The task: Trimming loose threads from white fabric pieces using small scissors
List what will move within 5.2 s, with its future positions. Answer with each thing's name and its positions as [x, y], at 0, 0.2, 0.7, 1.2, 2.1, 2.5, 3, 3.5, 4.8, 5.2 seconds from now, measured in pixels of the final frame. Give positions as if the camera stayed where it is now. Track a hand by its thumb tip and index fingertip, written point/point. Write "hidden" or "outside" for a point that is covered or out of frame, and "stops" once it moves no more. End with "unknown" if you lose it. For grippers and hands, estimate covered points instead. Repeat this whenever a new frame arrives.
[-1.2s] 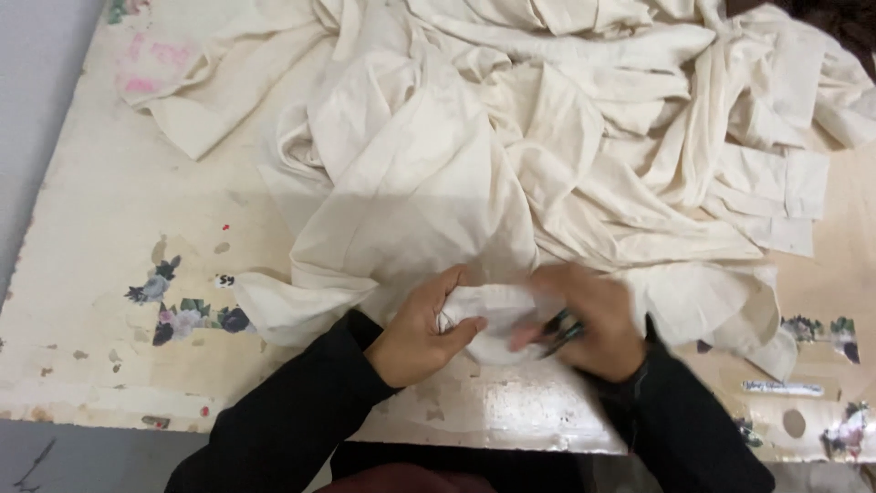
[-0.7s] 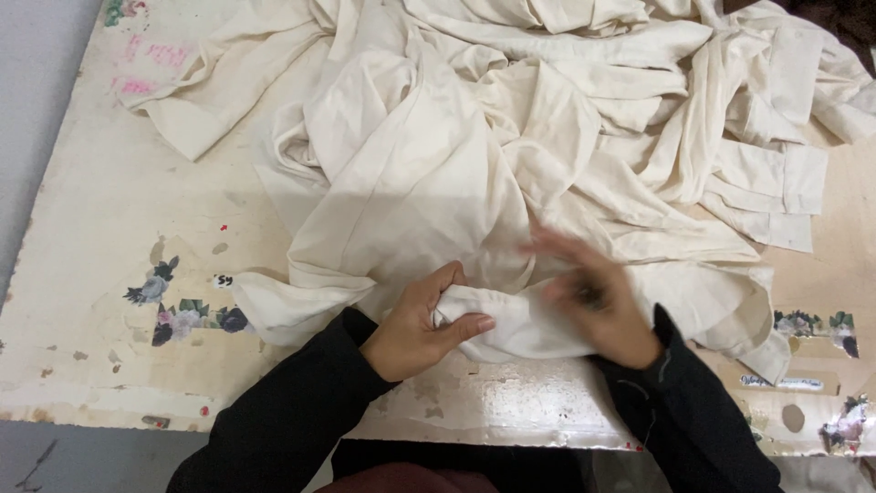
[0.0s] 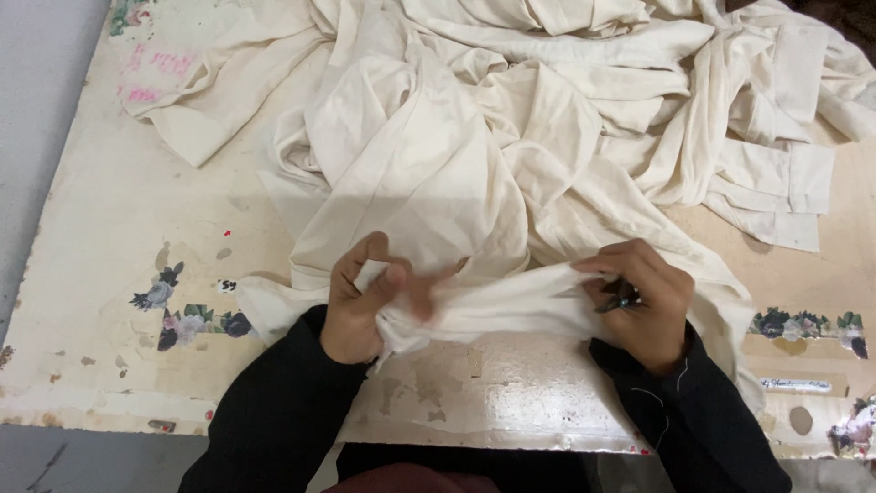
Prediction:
small dark scissors: [619, 296] [639, 318] [665, 293] [595, 320] [628, 305] [724, 299] [722, 287] [601, 305] [629, 310] [635, 312]
left hand: [404, 266]/[376, 279] [456, 315]/[440, 316] [396, 254]/[383, 295] [473, 286]/[439, 249] [465, 321]/[459, 333] [427, 353]/[435, 369] [442, 271]/[443, 273] [487, 316]/[440, 325] [503, 268]/[518, 262] [487, 266]/[469, 279]
right hand: [577, 266]/[576, 265] [629, 273]/[617, 279] [620, 274]/[619, 279] [547, 323]/[541, 319] [579, 285]/[584, 286] [714, 292]/[698, 259] [696, 235]/[700, 230] [550, 296]/[554, 259] [570, 313]/[573, 314] [577, 314]/[576, 311]

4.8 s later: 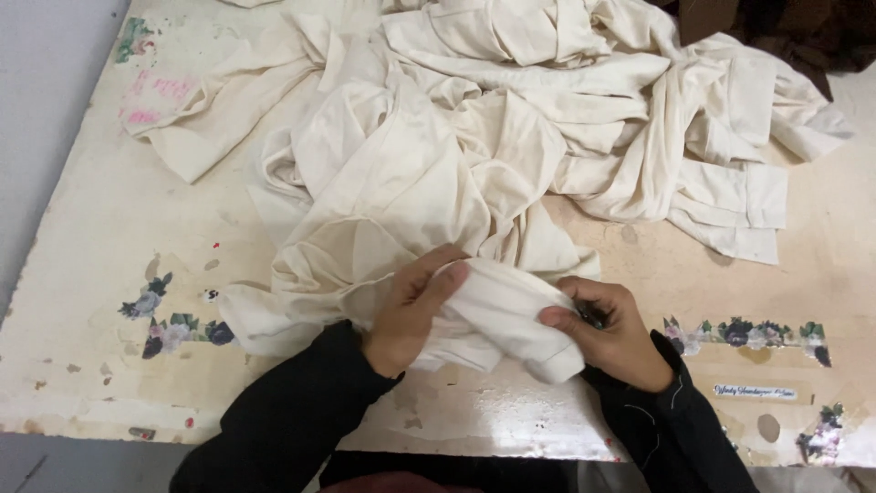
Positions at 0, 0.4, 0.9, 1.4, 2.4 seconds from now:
small dark scissors: [589, 312] [596, 315] [623, 295] [552, 333] [606, 306]
off-white fabric shirt: [408, 230] [414, 228] [408, 234] [406, 232] [435, 294]
left hand: [471, 273]/[487, 268] [456, 271]/[440, 283] [510, 312]/[501, 330] [485, 278]/[488, 295] [457, 429]/[515, 412]
right hand: [535, 316]/[538, 317] [544, 318]/[543, 316] [577, 277]/[568, 278] [512, 342]/[516, 292] [570, 277]/[563, 255]

